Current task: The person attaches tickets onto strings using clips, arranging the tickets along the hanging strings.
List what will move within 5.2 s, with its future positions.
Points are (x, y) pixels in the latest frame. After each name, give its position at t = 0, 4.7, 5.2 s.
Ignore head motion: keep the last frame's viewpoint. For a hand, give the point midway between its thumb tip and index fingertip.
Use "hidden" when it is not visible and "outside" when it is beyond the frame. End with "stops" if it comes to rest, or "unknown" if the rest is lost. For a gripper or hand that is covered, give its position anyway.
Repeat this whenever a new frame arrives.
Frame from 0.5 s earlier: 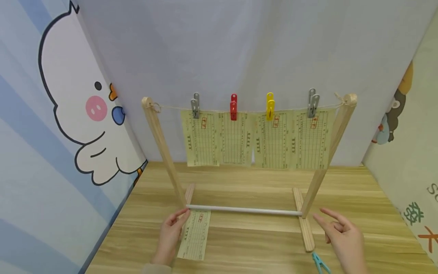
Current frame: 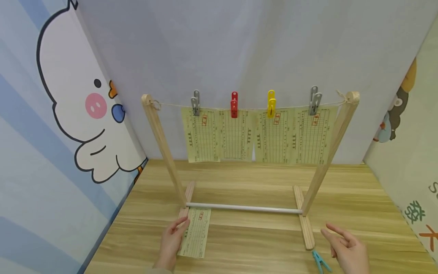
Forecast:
pale yellow paper ticket: (195, 233) (210, 237) (208, 235)
left hand: (188, 214) (199, 227) (199, 222)

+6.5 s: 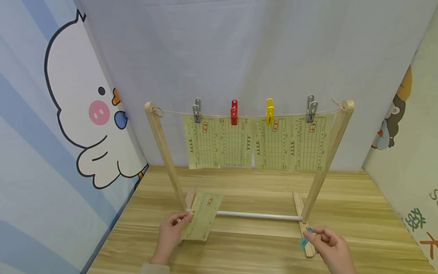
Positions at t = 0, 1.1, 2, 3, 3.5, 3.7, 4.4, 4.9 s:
pale yellow paper ticket: (201, 216) (191, 187) (183, 164) (178, 145) stops
light blue plastic clip: (306, 237) (299, 224) (272, 174) (219, 123) (185, 108) (177, 106) (174, 100) (172, 104)
left hand: (191, 210) (176, 185) (171, 166) (166, 147) (165, 144) stops
right hand: (298, 225) (291, 212) (266, 171) (212, 122) (180, 106) (173, 104) (169, 103) (168, 108)

